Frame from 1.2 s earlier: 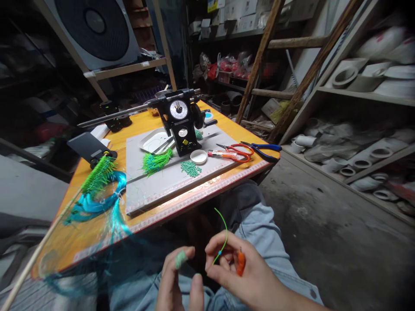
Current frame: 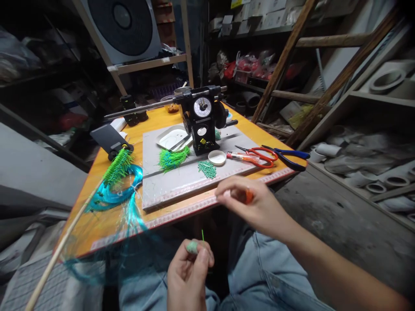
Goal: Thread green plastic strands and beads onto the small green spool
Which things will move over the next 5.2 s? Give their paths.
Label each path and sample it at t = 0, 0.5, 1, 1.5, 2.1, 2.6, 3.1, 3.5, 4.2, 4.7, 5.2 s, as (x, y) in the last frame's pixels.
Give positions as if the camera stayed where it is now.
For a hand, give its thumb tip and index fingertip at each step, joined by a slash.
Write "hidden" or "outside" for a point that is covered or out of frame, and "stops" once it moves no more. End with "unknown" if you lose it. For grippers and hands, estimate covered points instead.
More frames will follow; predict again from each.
green plastic strand: (203, 237) (233, 273) (233, 275) (232, 276) (228, 262) (231, 268) (219, 271) (221, 273) (218, 277) (219, 276) (213, 268)
orange-handled needle tool: (249, 196) (262, 271) (263, 273) (263, 273) (269, 260) (278, 257) (267, 266) (270, 265) (266, 267) (263, 266) (247, 287)
small green bead: hidden (231, 254) (233, 257) (232, 262) (228, 268) hidden hidden hidden hidden hidden hidden
left hand: (207, 245)/(206, 260) (236, 284)/(225, 295) (235, 289)/(224, 300) (236, 287)/(223, 298) (231, 267)/(228, 274) (231, 266)/(225, 264) (225, 267)/(206, 249) (224, 266)/(198, 261) (226, 271)/(196, 258) (228, 269)/(198, 259) (213, 269)/(203, 254)
right hand: (217, 195)/(217, 198) (231, 256)/(229, 258) (231, 258)/(229, 260) (232, 264)/(229, 265) (235, 269)/(221, 252) (244, 258)/(241, 265) (238, 276)/(234, 255) (244, 280)/(247, 262) (231, 292)/(240, 264) (228, 278)/(240, 262) (232, 267)/(215, 271)

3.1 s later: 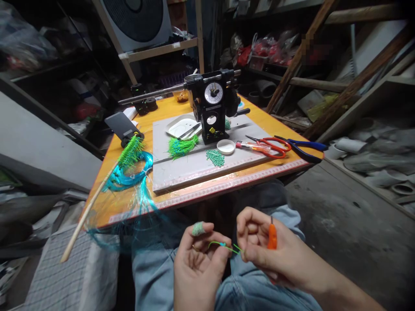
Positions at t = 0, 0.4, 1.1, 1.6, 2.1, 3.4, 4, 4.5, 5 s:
green plastic strand: (224, 246) (226, 248) (223, 251) (224, 251) (218, 245) (228, 233) (228, 235) (228, 244) (221, 245)
orange-handled needle tool: (272, 246) (275, 245) (271, 246) (268, 245) (251, 263) (265, 252) (264, 248) (270, 252) (264, 265)
left hand: (231, 243)/(212, 228) (230, 243)/(205, 237) (231, 246)/(203, 235) (233, 245)/(205, 236) (218, 247)/(209, 233) (223, 242)/(228, 239) (223, 244)/(232, 243) (225, 243)/(223, 248) (220, 234)/(216, 240)
right hand: (242, 251)/(240, 235) (249, 255)/(252, 242) (235, 264)/(245, 243) (233, 253)/(245, 242) (237, 246)/(220, 248) (239, 237)/(231, 239) (235, 242)/(235, 250) (236, 247)/(235, 256) (225, 276)/(225, 284)

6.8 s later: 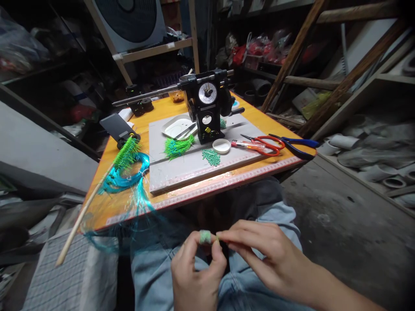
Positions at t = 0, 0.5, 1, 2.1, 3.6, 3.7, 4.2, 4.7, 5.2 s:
green plastic strand: (217, 238) (215, 239) (212, 231) (209, 228) (222, 235) (224, 239) (225, 224) (217, 232) (214, 243)
orange-handled needle tool: (236, 250) (233, 246) (231, 243) (287, 156) (255, 232) (252, 231) (304, 134) (276, 142) (272, 260)
blue-handled pliers: (295, 145) (295, 145) (295, 145) (295, 145) (261, 243) (259, 239) (292, 134) (295, 138) (299, 142)
red-handled scissors: (266, 143) (266, 143) (266, 143) (266, 143) (266, 143) (266, 143) (266, 143) (270, 138) (266, 271)
left hand: (217, 242)/(218, 247) (215, 238)/(216, 243) (212, 230)/(211, 240) (204, 229)/(203, 243) (222, 243)/(232, 258) (223, 250)/(235, 274) (223, 232)/(233, 244) (219, 233)/(230, 252) (212, 247)/(224, 275)
right hand: (236, 249)/(217, 242) (241, 242)/(216, 240) (223, 242)/(215, 245) (287, 164)/(275, 151) (251, 242)/(247, 237) (248, 242)/(245, 238) (290, 139)/(295, 138) (269, 138)/(267, 130) (256, 282)/(237, 259)

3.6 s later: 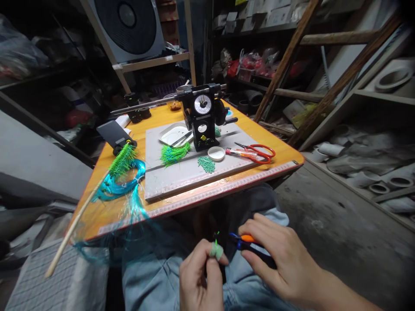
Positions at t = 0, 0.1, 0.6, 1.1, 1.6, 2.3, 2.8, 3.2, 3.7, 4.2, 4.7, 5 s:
green plastic strand: (216, 242) (218, 246) (219, 231) (211, 239) (208, 250) (210, 255) (207, 243) (209, 247) (218, 224) (213, 216) stops
orange-handled needle tool: (248, 238) (245, 238) (292, 143) (267, 150) (264, 267) (271, 224) (245, 153) (260, 173) (236, 232) (231, 228) stops
blue-handled pliers: (253, 249) (251, 245) (281, 144) (284, 148) (286, 152) stops
red-handled scissors: (257, 153) (257, 153) (257, 153) (261, 147) (259, 278) (269, 236) (259, 174) (256, 147) stops
red lighter: (240, 153) (240, 153) (240, 153) (240, 153) (240, 153) (240, 153) (233, 152) (248, 168) (228, 218) (223, 211) stops
left hand: (216, 250)/(225, 266) (216, 257)/(229, 282) (217, 239)/(227, 251) (212, 240)/(223, 259) (205, 254)/(218, 283) (209, 251)/(220, 278) (205, 243)/(217, 263) (207, 245)/(219, 268) (217, 221)/(221, 236) (211, 212)/(215, 227) stops
right hand: (244, 248)/(240, 243) (241, 248)/(239, 245) (279, 147)/(285, 147) (261, 147)/(259, 138) (250, 290)/(231, 266) (244, 224)/(238, 213) (240, 155)/(236, 149) (244, 177)/(242, 182) (224, 203)/(224, 228) (218, 202)/(217, 222) stops

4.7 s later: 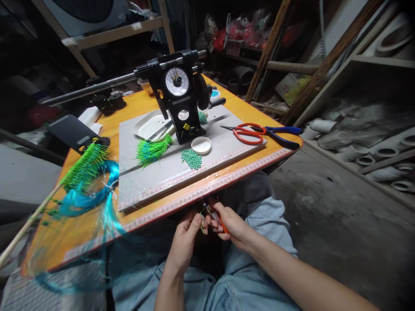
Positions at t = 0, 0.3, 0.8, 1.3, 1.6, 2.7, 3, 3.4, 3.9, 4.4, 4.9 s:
green plastic strand: (202, 219) (201, 218) (201, 219) (201, 218) (199, 225) (199, 279) (195, 284) (195, 279) (199, 277) (199, 277) (196, 281)
orange-handled needle tool: (224, 227) (223, 227) (223, 227) (224, 228) (239, 211) (240, 283) (234, 283) (229, 286) (224, 295) (219, 300) (218, 297)
red lighter: (212, 212) (212, 212) (212, 212) (213, 212) (227, 214) (239, 147) stops
left hand: (201, 213)/(205, 230) (201, 213)/(206, 230) (200, 214)/(205, 230) (201, 214)/(207, 231) (198, 220)/(203, 237) (191, 282)/(199, 263) (191, 278)/(192, 285) (193, 275)/(195, 284) (196, 275)/(198, 285) (197, 274)/(200, 287) (190, 280)/(191, 292)
right hand: (208, 201)/(209, 223) (208, 200)/(210, 222) (208, 201)/(209, 223) (207, 200)/(209, 223) (225, 200)/(216, 207) (219, 278)/(210, 288) (210, 282)/(203, 288) (211, 279)/(202, 288) (214, 278)/(202, 283) (214, 276)/(200, 276) (212, 279)/(196, 284)

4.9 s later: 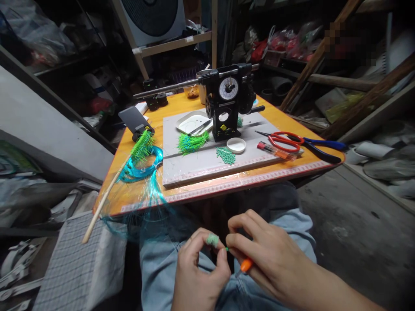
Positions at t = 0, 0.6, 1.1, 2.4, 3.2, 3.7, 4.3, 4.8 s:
green plastic strand: (227, 250) (172, 250) (106, 251) hidden hidden hidden hidden hidden
orange-handled needle tool: (246, 265) (242, 269) (138, 248) (244, 255) (301, 265) (294, 266) (287, 268) (254, 258)
left hand: (220, 248)/(223, 255) (215, 252)/(214, 259) (96, 308)/(99, 298) (187, 223)/(184, 228) (213, 240)/(211, 232) (216, 223)/(216, 232) (201, 234)/(200, 234) (216, 234)/(212, 234)
right hand: (241, 251)/(227, 251) (234, 255)/(222, 257) (128, 257)/(119, 258) (228, 242)/(222, 244) (273, 261)/(258, 255) unknown

